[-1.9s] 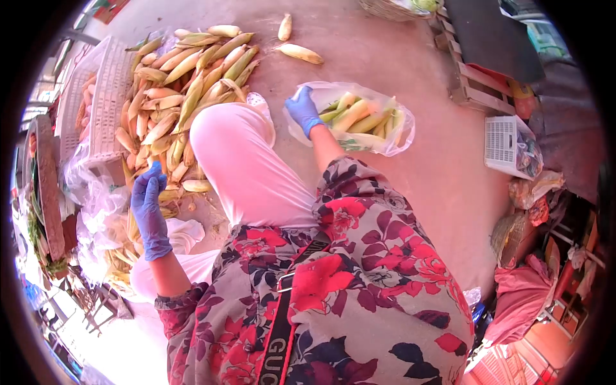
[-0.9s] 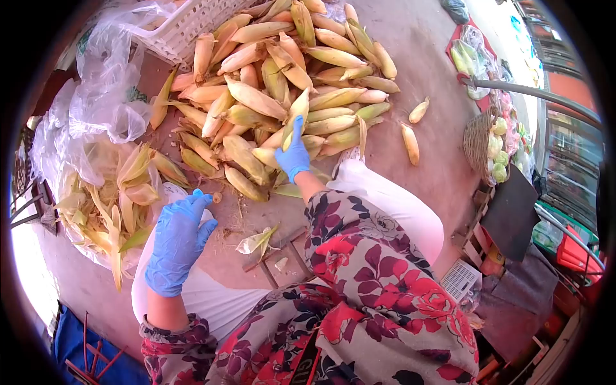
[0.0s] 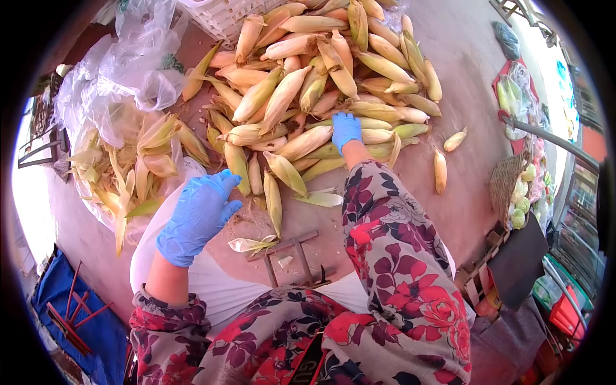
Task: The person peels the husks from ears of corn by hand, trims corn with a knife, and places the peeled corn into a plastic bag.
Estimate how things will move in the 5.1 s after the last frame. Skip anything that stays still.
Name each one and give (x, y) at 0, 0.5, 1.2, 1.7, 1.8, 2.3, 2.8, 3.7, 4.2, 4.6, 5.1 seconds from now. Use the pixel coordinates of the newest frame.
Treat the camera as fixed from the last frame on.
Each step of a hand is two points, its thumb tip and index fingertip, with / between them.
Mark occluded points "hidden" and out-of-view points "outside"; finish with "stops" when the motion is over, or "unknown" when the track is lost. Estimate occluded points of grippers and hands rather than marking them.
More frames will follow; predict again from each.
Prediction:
large plump yellow ear of corn: (371, 112) (356, 114) outside outside outside (137, 326) hidden hidden hidden outside outside
bunch of torn corn husk: hidden hidden hidden hidden hidden (287, 162) (304, 220) (272, 236) (271, 227) (287, 188) (317, 121)
left hand: (236, 203)/(236, 181) (228, 214)/(228, 188) (253, 270)/(251, 195) (258, 273)/(274, 207) (237, 235)/(282, 190) (176, 116)/(227, 101) (176, 168)/(248, 115) (175, 193)/(198, 123) (251, 252)/(224, 131) (305, 273)/(314, 244) (231, 204)/(273, 168)
right hand: (337, 124)/(336, 120) (322, 100)/(327, 94) (313, 264)/(301, 229) (308, 182)/(313, 186) (294, 169)/(300, 174) (301, 215)/(293, 221) (231, 231)/(239, 209) (238, 233)/(243, 238) (231, 230)/(239, 200) (266, 271)/(252, 263) (333, 131)/(310, 141)

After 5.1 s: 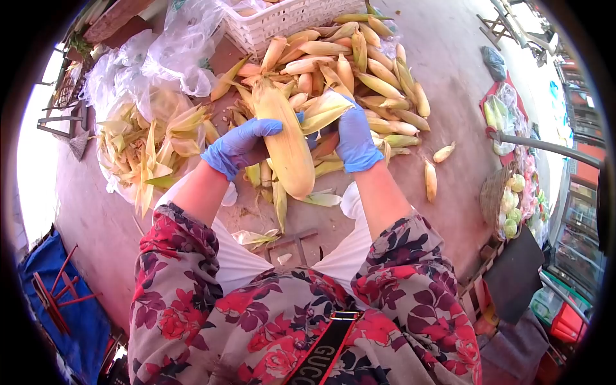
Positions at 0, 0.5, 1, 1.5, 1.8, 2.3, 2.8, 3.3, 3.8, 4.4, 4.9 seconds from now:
large plump yellow ear of corn: (284, 140) (223, 94) (297, 98) (295, 113) (291, 110) (311, 96) (362, 77) (482, 156) (412, 308) (413, 255) hidden
bunch of torn corn husk: (325, 113) (375, 81) (286, 236) stops
left hand: (277, 116)/(300, 116) (203, 77)/(253, 67) (266, 85)/(289, 81) (256, 71)/(268, 68) (255, 68)/(259, 65) (266, 78)/(272, 74) (291, 171)/(289, 158) (276, 152)/(277, 135) (273, 190)/(275, 183) (258, 203)/(261, 192) (247, 158)/(250, 145)
right hand: (338, 93)/(325, 99) (353, 112)/(362, 106) (298, 115)/(287, 104) (326, 119)/(271, 125) (316, 117)/(270, 122) (331, 93)/(293, 94) (385, 73)/(338, 63) (498, 156)/(478, 131) (418, 308)/(410, 302) (406, 255)/(407, 252) (415, 144)/(408, 141)

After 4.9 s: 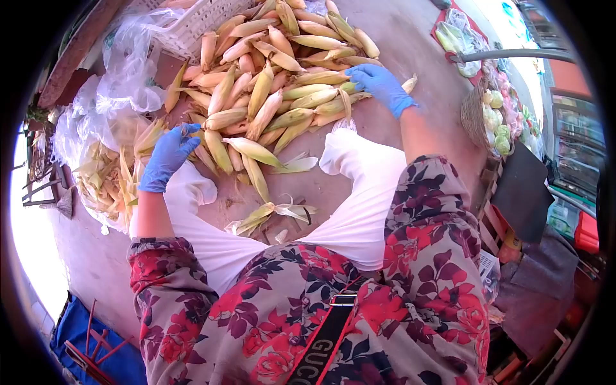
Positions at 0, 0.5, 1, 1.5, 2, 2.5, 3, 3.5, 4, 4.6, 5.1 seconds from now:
translucent plastic bag of corn: (417, 212) (417, 212) (417, 212) (417, 212) (417, 212) (417, 212) (417, 212) (417, 212) (430, 223) (435, 234) (438, 235)
long slender green ear of corn: (314, 99) (311, 94) (265, 48) (250, 218) (321, 317) (311, 344) (479, 233) (412, 219) (457, 246) stops
left hand: (196, 140)/(197, 128) (185, 136)/(184, 121) (190, 133)/(190, 115) (250, 193)/(240, 155) (274, 224)/(264, 195) (253, 219)/(250, 191) (227, 201)/(232, 190) (249, 199)/(252, 191) (300, 189)/(304, 176) (405, 194)/(405, 199) (409, 212)/(407, 212)
right hand: (355, 70)/(350, 72) (288, 92)/(287, 90) (297, 36)/(289, 35) (301, 132)/(288, 99) (384, 148)/(359, 129) (315, 182)/(306, 168) (493, 239)/(488, 236) (416, 203)/(411, 204) (395, 193)/(396, 182) (392, 232)/(389, 218) (372, 206)/(379, 203)

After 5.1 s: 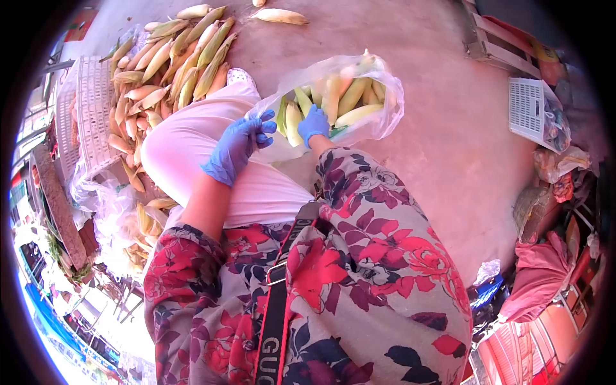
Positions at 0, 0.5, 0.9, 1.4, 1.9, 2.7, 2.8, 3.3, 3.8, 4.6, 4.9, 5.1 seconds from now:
translucent plastic bag of corn: (332, 101) (340, 101) (345, 92) (353, 88) (362, 89) (358, 95) (356, 95) (357, 93) (357, 89) (346, 98) (342, 101) (331, 103)
left hand: (261, 117)/(272, 114) (268, 112)/(275, 100) (266, 103)/(276, 79) (245, 87)/(262, 70) (237, 79)/(257, 66) (263, 84)/(272, 81) (259, 83)/(268, 80) (265, 81)/(277, 74) (261, 84)/(270, 84) (267, 79)/(273, 79) (264, 78)/(279, 68) (254, 81)/(279, 71)
right hand: (306, 120)/(315, 109) (305, 136)/(315, 122) (327, 97)/(340, 92) (291, 106)/(314, 88) (311, 80)/(330, 83) (317, 101)/(331, 82) (335, 107)/(347, 90) (351, 136)/(348, 127) (347, 88)/(356, 90) (380, 101)/(397, 83) (407, 89)/(407, 93) (395, 69)/(381, 75)

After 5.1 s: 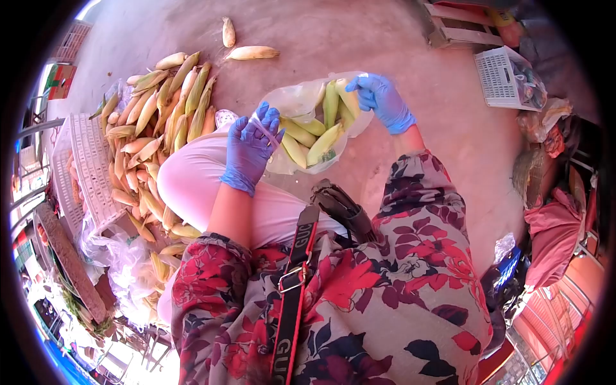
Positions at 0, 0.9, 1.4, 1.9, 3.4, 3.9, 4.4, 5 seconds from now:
translucent plastic bag of corn: (316, 125) (296, 128) (327, 97) outside outside stops
small pale ear of corn: (228, 33) (228, 33) (228, 33) (228, 33) (229, 28) (154, 121) (150, 166) (150, 166)
peach-colored ear of corn: (253, 53) (253, 53) (253, 53) (253, 53) (227, 44) (163, 138) (164, 225) (179, 260)
left hand: (245, 119)/(265, 106) (139, 206)/(149, 169) (146, 288)/(143, 275) (141, 271)/(142, 260) (168, 210)/(174, 207) (164, 230)/(167, 223) (160, 258)/(138, 248) (191, 282)/(179, 271)
right hand: (364, 81)/(353, 90) (343, 102)/(341, 113) outside outside (208, 49)/(224, 41) (156, 142)/(149, 131) (146, 245)/(131, 245) (149, 295)/(144, 293)

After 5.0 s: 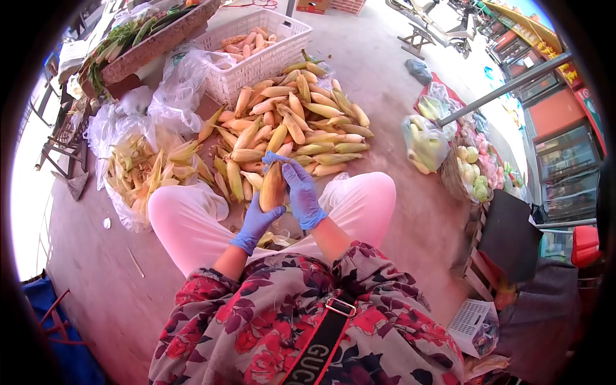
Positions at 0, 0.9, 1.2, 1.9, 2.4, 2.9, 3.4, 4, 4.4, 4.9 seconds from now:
peach-colored ear of corn: (272, 187) (253, 182) (238, 182) (241, 158) (252, 166) (266, 151) (306, 143) (260, 157) (230, 132) (242, 145)
left hand: (282, 208)/(271, 191) (258, 185)/(247, 174) (211, 148)/(224, 150) (207, 130)/(227, 119) (218, 135)/(232, 127) (228, 137)/(240, 135) (258, 170)/(268, 178) (266, 154)/(274, 148) (224, 123)/(241, 119) (251, 137)/(251, 127)
right hand: (284, 165)/(273, 157) (284, 160)/(274, 154) (270, 171)/(258, 171) (248, 193)/(256, 175) (264, 196)/(276, 171) (273, 164)/(288, 133) (332, 99)/(312, 101) (309, 116)/(296, 126) (271, 149)/(274, 140) (250, 183)/(250, 169)

